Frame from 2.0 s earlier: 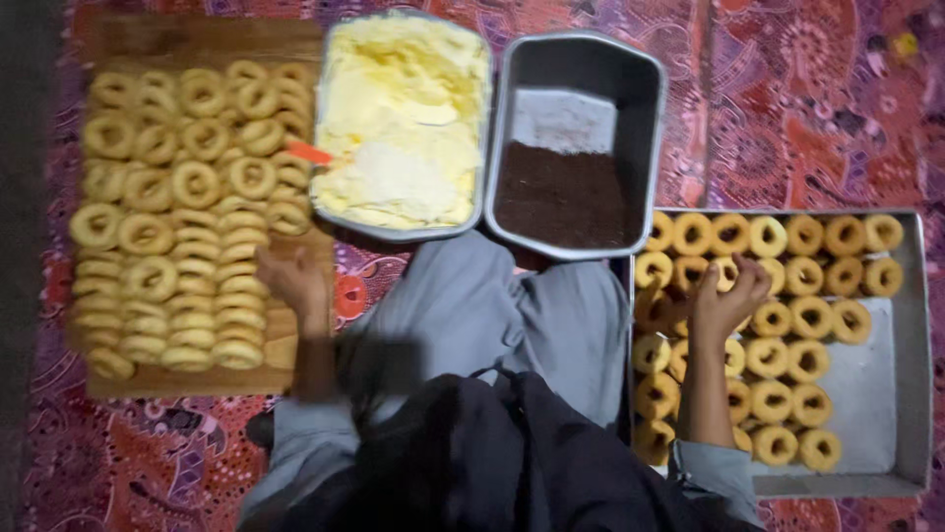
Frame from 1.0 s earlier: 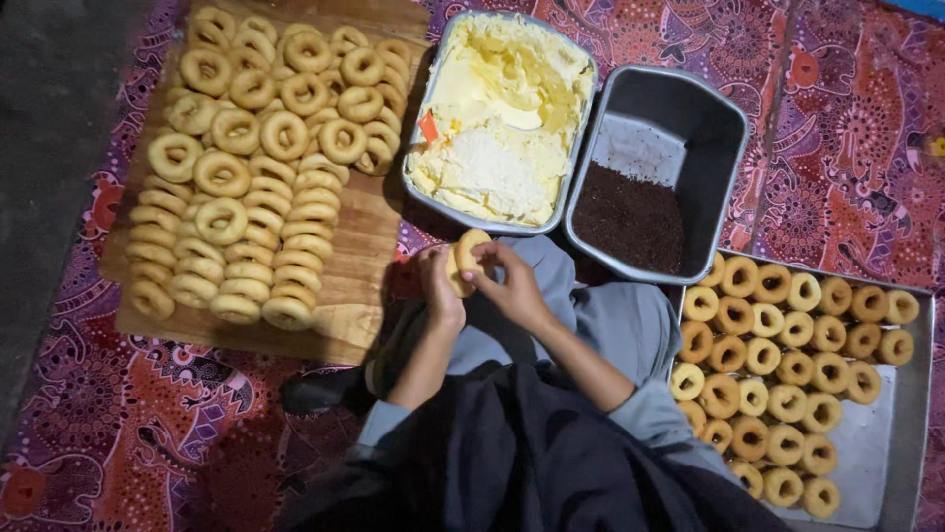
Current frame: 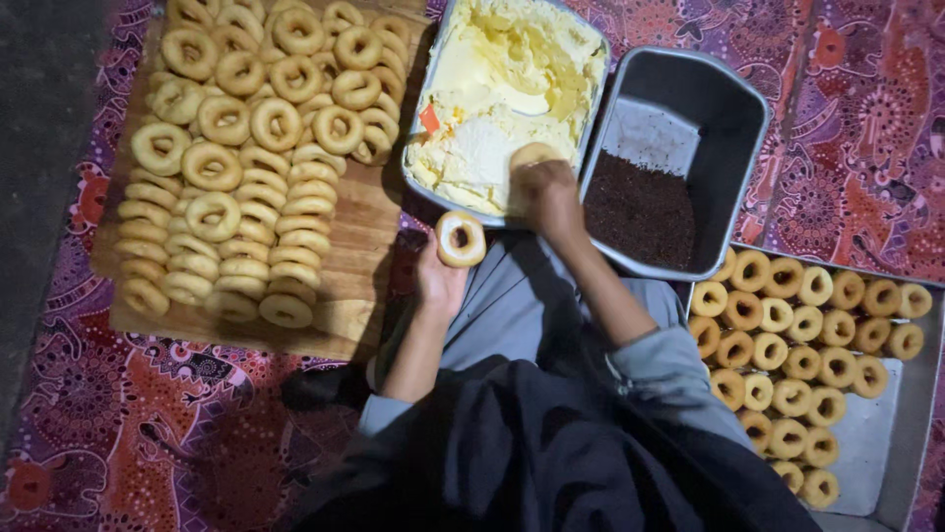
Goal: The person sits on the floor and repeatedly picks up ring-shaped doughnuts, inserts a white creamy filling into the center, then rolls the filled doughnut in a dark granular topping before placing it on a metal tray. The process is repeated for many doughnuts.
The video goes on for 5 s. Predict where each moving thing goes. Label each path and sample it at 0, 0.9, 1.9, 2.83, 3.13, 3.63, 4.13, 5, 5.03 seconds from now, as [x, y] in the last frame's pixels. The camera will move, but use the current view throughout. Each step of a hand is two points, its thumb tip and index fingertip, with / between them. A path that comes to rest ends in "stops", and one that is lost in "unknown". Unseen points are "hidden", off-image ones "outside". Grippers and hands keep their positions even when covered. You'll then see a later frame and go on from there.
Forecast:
golden ring doughnut: [534, 164] [472, 225] [708, 228] [813, 298] [928, 404] [908, 368] [904, 381] stops
golden ring doughnut: [459, 239] [461, 242] [642, 215] [802, 303] [913, 403] hidden hidden hidden hidden
golden ring doughnut: [285, 310] [285, 310] [285, 310] [285, 310] [285, 310] [285, 310] [263, 315] [536, 326] [525, 345]
golden ring doughnut: [291, 291] [291, 291] [291, 291] [291, 291] [291, 291] [291, 291] [273, 297] [460, 306] [466, 303]
left hand: [430, 233]/[454, 219] [441, 233]/[461, 216] [649, 215]/[646, 208] [660, 217]/[663, 190] [578, 239]/[583, 227] [377, 284]/[362, 279] [310, 290]/[262, 286] [441, 287]/[438, 284] [443, 286]/[441, 283]
right hand: [512, 208]/[504, 189] [496, 251]/[489, 231] [732, 237]/[720, 217] [807, 319]/[830, 306] [943, 400]/outside outside/[940, 383] [843, 344]/[846, 342] [545, 335]/[540, 317] [536, 347]/[530, 328]

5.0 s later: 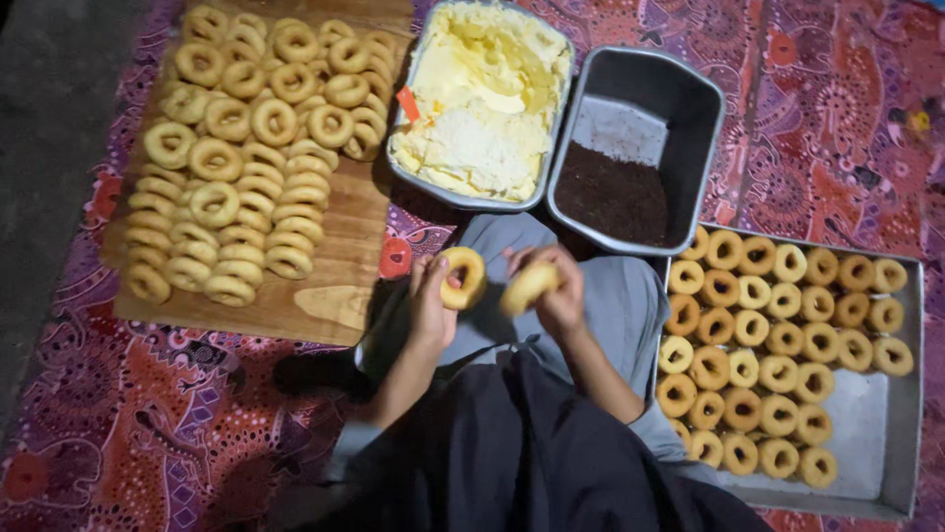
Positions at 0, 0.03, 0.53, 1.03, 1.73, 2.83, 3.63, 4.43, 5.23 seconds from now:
golden ring doughnut: [530, 287] [521, 305] [463, 241] [451, 181] [437, 194] [515, 180] [691, 190] [905, 393] [862, 391]
golden ring doughnut: [461, 278] [466, 275] [442, 251] [442, 223] [437, 230] [489, 207] [640, 196] [892, 397] hidden
left hand: [442, 259]/[440, 258] [444, 258]/[443, 258] [421, 239]/[431, 232] [410, 208]/[439, 201] [414, 216]/[436, 203] [462, 204]/[485, 193] [619, 186]/[630, 189] [597, 231]/[596, 208] [551, 284]/[546, 254]
right hand: [537, 290]/[532, 275] [530, 302]/[523, 285] [469, 258]/[477, 235] [469, 202]/[459, 182] [463, 199]/[457, 177] [538, 198]/[538, 183] [698, 207]/[708, 188] [909, 394]/[914, 403] [714, 316]/[708, 307]

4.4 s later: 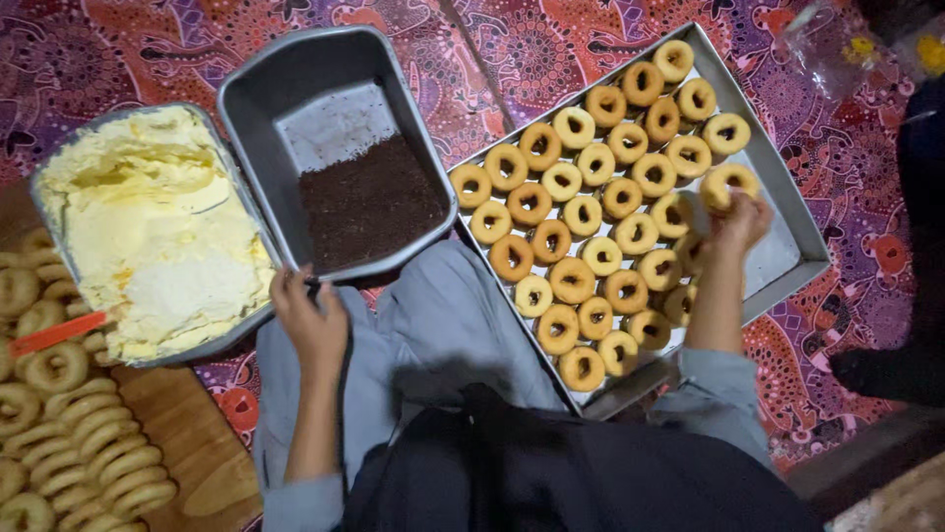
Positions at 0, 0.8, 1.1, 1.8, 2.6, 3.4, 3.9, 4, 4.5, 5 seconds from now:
grey tub of chocolate sprinkles: [337, 154] [337, 154] [352, 167] [332, 160] [348, 141] stops
golden ring doughnut: [729, 188] [710, 195] stops
golden ring doughnut: [145, 498] [145, 498] [145, 498] [145, 498] [144, 475] [185, 378] [138, 289] [144, 310] [136, 395] [255, 290]
golden ring doughnut: [139, 480] [139, 480] [139, 480] [139, 480] [147, 459] [256, 367] [235, 345] [243, 343] [242, 362] [283, 294]
left hand: [331, 288]/[309, 270] [341, 356]/[312, 336] [340, 364]/[315, 345] [322, 363]/[302, 349] [150, 462]/[140, 485] [211, 374]/[224, 358] [189, 367]/[207, 338] [195, 365]/[209, 341] [191, 371]/[205, 339] [245, 305]/[274, 275]
right hand: [734, 186]/[743, 191] [521, 252]/[513, 244] [448, 217]/[451, 216] [427, 210]/[435, 219] [430, 245]/[428, 239] [225, 367]/[209, 358] [196, 322]/[182, 313] [191, 323]/[175, 315] [207, 354]/[178, 354] [313, 283]/[292, 273]

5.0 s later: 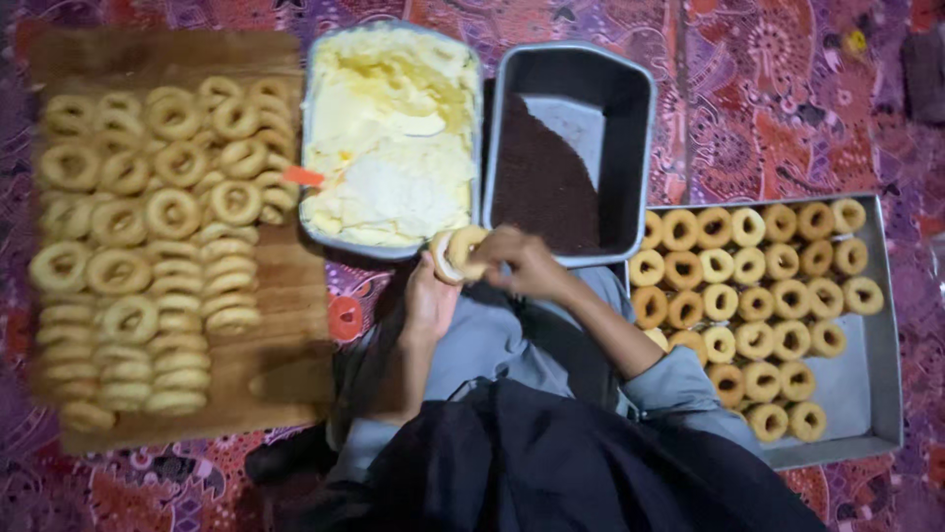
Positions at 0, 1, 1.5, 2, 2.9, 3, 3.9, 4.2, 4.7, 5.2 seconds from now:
golden ring doughnut: [470, 250] [595, 196] [881, 397] [837, 375] [830, 378] stops
golden ring doughnut: [447, 259] [585, 202] [869, 404] hidden hidden hidden hidden hidden hidden hidden
golden ring doughnut: [232, 321] [232, 321] [232, 321] [232, 321] [254, 339] [326, 319] [360, 263] [361, 254] [383, 245] [378, 251]
golden ring doughnut: [230, 303] [230, 303] [230, 303] [230, 303] [248, 387] [302, 349] [369, 283] [372, 280] [366, 271] [377, 273]
left hand: [425, 254]/[452, 239] [557, 197]/[572, 191] [523, 257]/[520, 233] [341, 337]/[329, 324] [253, 338]/[242, 343] [323, 330]/[301, 329] [334, 276]/[364, 254] [340, 277]/[366, 253] [341, 283]/[359, 258] [355, 276]/[373, 251]
right hand: [498, 263]/[486, 246] [616, 207]/[622, 192] [880, 402]/[878, 398] [842, 365]/[833, 359] [478, 272]/[482, 256] [417, 305]/[414, 283] [390, 264]/[377, 251] [386, 256]/[378, 242] [392, 285]/[375, 271] [409, 263]/[400, 248]

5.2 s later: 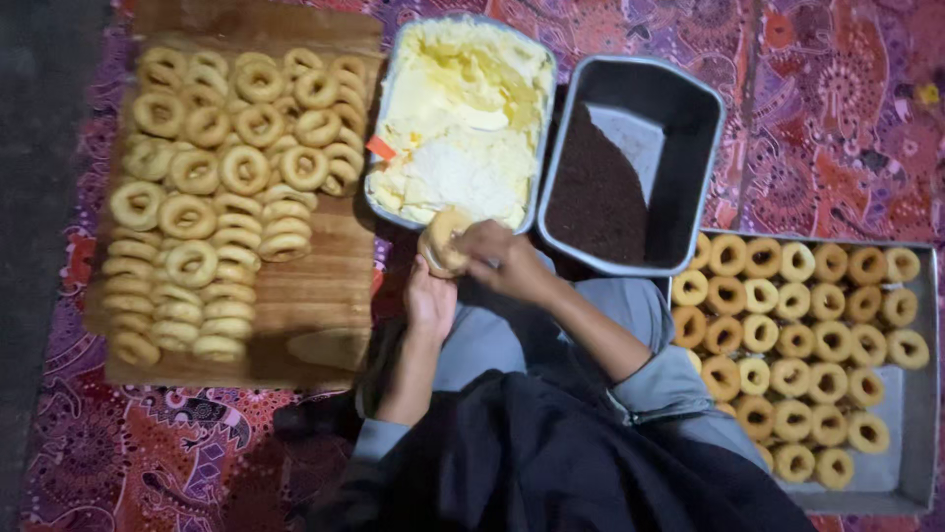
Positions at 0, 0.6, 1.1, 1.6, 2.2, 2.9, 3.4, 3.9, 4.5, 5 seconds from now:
golden ring doughnut: [449, 235] [636, 218] [649, 194] [823, 327] [911, 404] [896, 399] stops
golden ring doughnut: [439, 257] [619, 187] [628, 206] [835, 333] hidden hidden hidden hidden hidden hidden
golden ring doughnut: [283, 247] [283, 247] [283, 247] [283, 247] [283, 247] [250, 267] [466, 275] [440, 189] [409, 238] [443, 237]
golden ring doughnut: [286, 229] [286, 229] [286, 229] [286, 229] [286, 229] [256, 257] [422, 304] [403, 262] [402, 262] [420, 256]
left hand: [419, 256]/[437, 236] [594, 207]/[590, 197] [593, 203]/[611, 194] [600, 229]/[594, 205] [324, 343]/[316, 331] [267, 244]/[239, 260] [425, 291]/[407, 283] [373, 259]/[403, 247] [375, 259]/[403, 238] [396, 256]/[420, 236]
right hand: [477, 251]/[470, 235] [654, 223]/[645, 213] [661, 218]/[680, 191] [834, 347]/[830, 338] [917, 392]/[910, 389] [793, 289]/[804, 285] [475, 278]/[475, 271] [434, 224]/[433, 206] [428, 246]/[421, 230] [451, 269]/[440, 250]

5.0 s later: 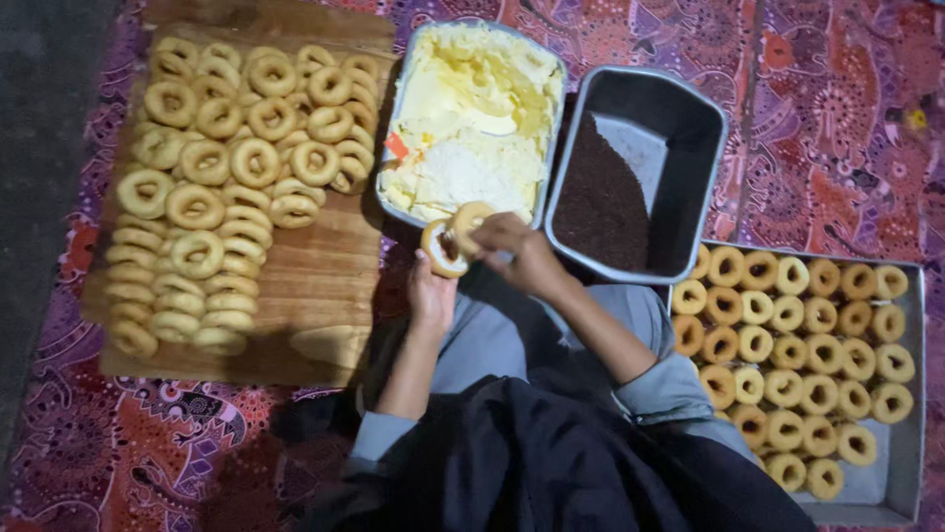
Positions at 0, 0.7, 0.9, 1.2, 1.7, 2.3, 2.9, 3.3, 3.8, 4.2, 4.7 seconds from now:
golden ring doughnut: [474, 228] [641, 215] [660, 212] [644, 201] [858, 398] [877, 473] [852, 475] stops
golden ring doughnut: [444, 248] [617, 192] [612, 190] [631, 208] [839, 400] hidden hidden hidden hidden hidden hidden
golden ring doughnut: [294, 210] [294, 210] [294, 210] [294, 210] [294, 210] [294, 210] [286, 203] [404, 259] [451, 224] [419, 227] [469, 181]
golden ring doughnut: [300, 194] [300, 194] [300, 194] [300, 194] [300, 194] [300, 194] [287, 193] [395, 277] [423, 269] [414, 257] [420, 254]
left hand: [420, 248]/[442, 229] [603, 205]/[604, 188] [592, 198]/[589, 198] [599, 200]/[615, 194] [582, 233]/[581, 204] [411, 284]/[404, 266] [298, 186]/[256, 188] [395, 274]/[382, 255] [399, 256]/[416, 252] [384, 252]/[410, 236] [391, 257]/[412, 238]
right hand: [479, 260]/[470, 240] [653, 220]/[645, 209] [670, 216]/[664, 201] [671, 208]/[698, 188] [864, 406]/[859, 399] [868, 453]/[860, 456] [840, 342]/[886, 331] [530, 267]/[530, 248] [453, 231]/[458, 210] [440, 234]/[432, 221] [451, 213]/[446, 198]

